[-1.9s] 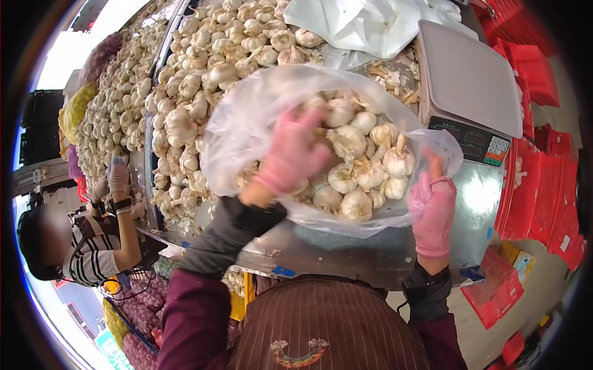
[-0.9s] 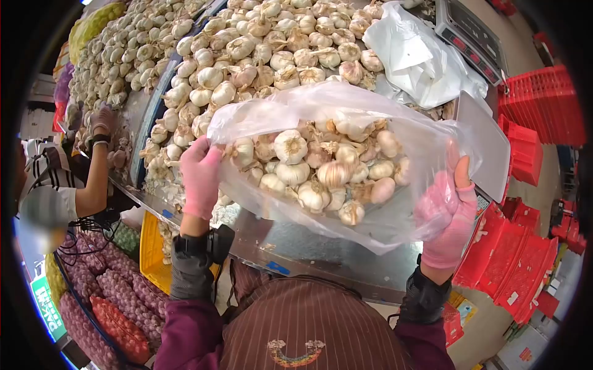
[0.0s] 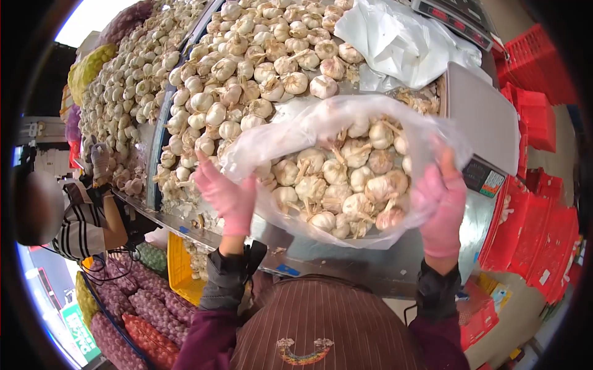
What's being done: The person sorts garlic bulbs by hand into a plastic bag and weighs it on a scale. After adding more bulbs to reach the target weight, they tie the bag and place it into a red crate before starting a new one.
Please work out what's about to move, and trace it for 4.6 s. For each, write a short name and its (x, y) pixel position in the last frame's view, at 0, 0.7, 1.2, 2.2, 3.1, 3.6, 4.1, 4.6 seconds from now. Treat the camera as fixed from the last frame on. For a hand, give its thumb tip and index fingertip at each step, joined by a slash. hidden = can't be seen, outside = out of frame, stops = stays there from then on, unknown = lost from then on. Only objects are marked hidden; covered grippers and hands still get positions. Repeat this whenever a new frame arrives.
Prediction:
clear plastic bag full of garlic: (335, 176) (387, 189) (383, 190) (334, 290) (348, 223) (343, 251) (351, 240) (348, 237)
left hand: (243, 169)/(219, 154) (234, 143)/(243, 111) (381, 159)/(386, 153) (382, 242)/(394, 222) (263, 138)/(256, 156) (361, 224)/(351, 212) (377, 256)/(390, 248) (369, 205)/(374, 205)
right hand: (451, 154)/(428, 134) (453, 189)/(438, 181) (457, 206)/(445, 198) (387, 256)/(375, 217) (411, 254)/(415, 254) (352, 222)/(356, 205) (348, 240)/(348, 217) (361, 228)/(354, 222)

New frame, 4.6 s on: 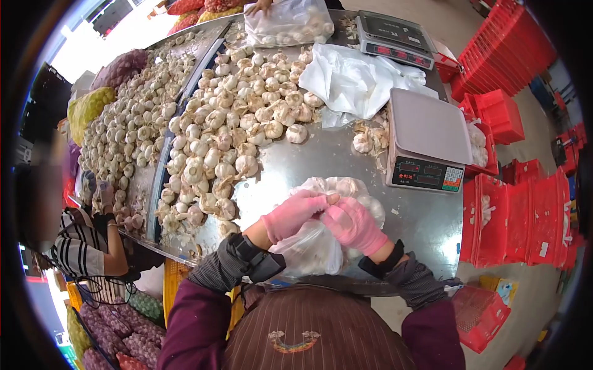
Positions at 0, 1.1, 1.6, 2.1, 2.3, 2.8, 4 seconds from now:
clear plastic bag full of garlic: (322, 229) (377, 276) (403, 358) (470, 349) (510, 310) (504, 240) hidden
left hand: (333, 198)/(339, 204) (375, 248)/(373, 241) outside (445, 354)/(446, 343) (493, 311)/(493, 301) (509, 221)/(507, 221) (373, 312)/(369, 309)
right hand: (332, 222)/(325, 215) (449, 252)/(430, 251) (408, 329)/(384, 323) (507, 337)/(499, 332) (536, 293)/(531, 292) (500, 282)/(496, 284) (486, 242)/(482, 243)

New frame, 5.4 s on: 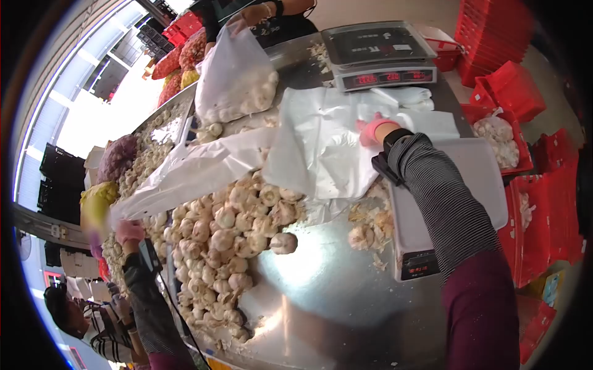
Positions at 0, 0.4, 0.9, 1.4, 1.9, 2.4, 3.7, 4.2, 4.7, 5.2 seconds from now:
translucent plastic bag: (195, 176) (142, 355) outside outside outside (319, 355) (316, 339) (300, 339) (328, 328) (328, 328)
garlic bulb: (284, 243) (284, 243) (284, 243) (284, 243) (284, 243) (284, 243) (284, 243) (284, 243) (295, 294) (313, 357)
garlic bulb: (361, 237) (361, 237) (361, 237) (361, 237) (361, 237) (361, 237) (361, 237) (361, 237) (345, 240) (328, 252)
left hand: (140, 206)/(144, 202) outside/(96, 342) (149, 358)/(138, 333) outside (358, 369)/(359, 367) (350, 358)/(352, 355) outside (247, 346)/(250, 334) (296, 246)/(293, 237) (311, 360)/(321, 352)
right hand: (366, 138)/(362, 121) (221, 308)/(223, 294) outside outside (362, 365)/(355, 366) (358, 350)/(352, 348) (327, 322)/(323, 303) (372, 301)/(372, 287) (341, 246)/(338, 235) (324, 231)/(322, 238)

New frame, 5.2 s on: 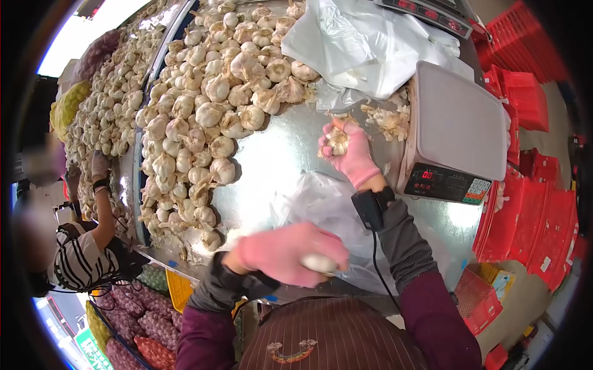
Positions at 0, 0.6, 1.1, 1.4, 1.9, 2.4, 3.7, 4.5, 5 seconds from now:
translucent plastic bag: (357, 227) (324, 238) (346, 254) (319, 223) stops
garlic bulb: (318, 264) (309, 249) (304, 240) (306, 232) (306, 232) hidden hidden hidden hidden
garlic bulb: (337, 141) (335, 175) (332, 205) (331, 223) (331, 223) hidden hidden hidden hidden
garlic bulb: hidden hidden (217, 176) (217, 176) (205, 171) (248, 236) hidden hidden hidden
garlic bulb: hidden hidden hidden hidden (237, 125) (300, 215) hidden hidden hidden
left hand: (322, 266)/(337, 255) (274, 270)/(289, 254) (296, 239)/(291, 230) (218, 225)/(223, 227) (217, 182)/(208, 160) (260, 252)/(260, 228) (163, 283)/(153, 260) (206, 258)/(201, 247) (150, 259)/(155, 263)
right hand: (339, 115)/(335, 123) (361, 196)/(363, 167) (316, 243)/(320, 237) (227, 121)/(232, 116) (243, 136)/(236, 123) (301, 233)/(282, 208) (162, 244)/(167, 252) (198, 262)/(192, 249) (167, 232)/(171, 237)

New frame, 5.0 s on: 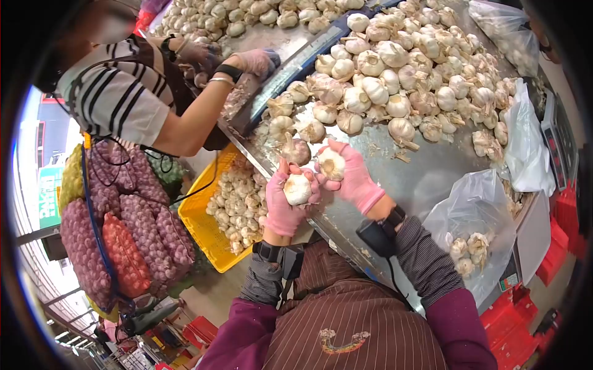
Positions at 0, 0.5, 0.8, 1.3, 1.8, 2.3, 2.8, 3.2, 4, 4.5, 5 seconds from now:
garlic bulb: (297, 189) (354, 232) (357, 232) (363, 212) (431, 269) hidden hidden hidden hidden hidden hidden
garlic bulb: (330, 165) (366, 192) (370, 197) (373, 180) (473, 233) (488, 267) hidden hidden hidden hidden hidden
garlic bulb: (296, 152) (304, 151) (302, 161) (299, 183) (373, 236) hidden hidden hidden hidden hidden hidden
garlic bulb: hidden (314, 128) (314, 128) (307, 153) (401, 192) hidden hidden hidden hidden hidden hidden
left hand: (281, 162)/(297, 173) (305, 160)/(304, 150) (309, 146)/(301, 133) (292, 145)/(324, 146) (382, 179)/(422, 178) (466, 245)/(472, 233) (424, 226)/(420, 209) (416, 147)/(407, 124) (419, 262)/(429, 234) (369, 107)/(361, 93) (335, 122)/(350, 104)
right hand: (327, 149)/(318, 156) (381, 180)/(355, 181) (382, 186)/(356, 188) (386, 166)/(353, 170) (465, 216)/(430, 219) (475, 261)/(488, 253) (442, 236)/(448, 220) (425, 138)/(421, 124) (436, 268)/(439, 247) (399, 111)/(397, 102) (393, 150)/(386, 131)

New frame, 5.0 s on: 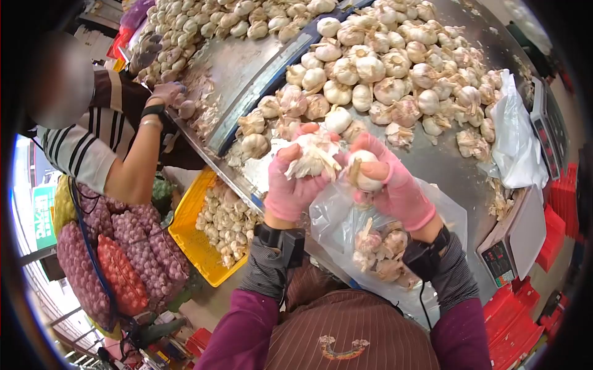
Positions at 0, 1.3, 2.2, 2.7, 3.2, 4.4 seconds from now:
garlic bulb: (313, 155) (314, 141) hidden hidden hidden hidden
garlic bulb: (365, 170) (366, 147) hidden hidden hidden hidden
garlic bulb: hidden hidden hidden (459, 155) (442, 250) hidden
garlic bulb: hidden hidden hidden (417, 118) (428, 236) hidden
garlic bulb: hidden hidden hidden hidden (471, 173) (495, 187)
left hand: (297, 147)/(314, 124) (299, 149)/(325, 118) (416, 126)/(417, 111) (412, 128)/(414, 109) (436, 237)/(434, 235) (483, 185)/(491, 164)
right hand: (361, 172)/(354, 150) (371, 129)/(353, 140) (435, 138)/(440, 122) (463, 140)/(452, 138) (442, 247)/(437, 237) (509, 179)/(499, 174)

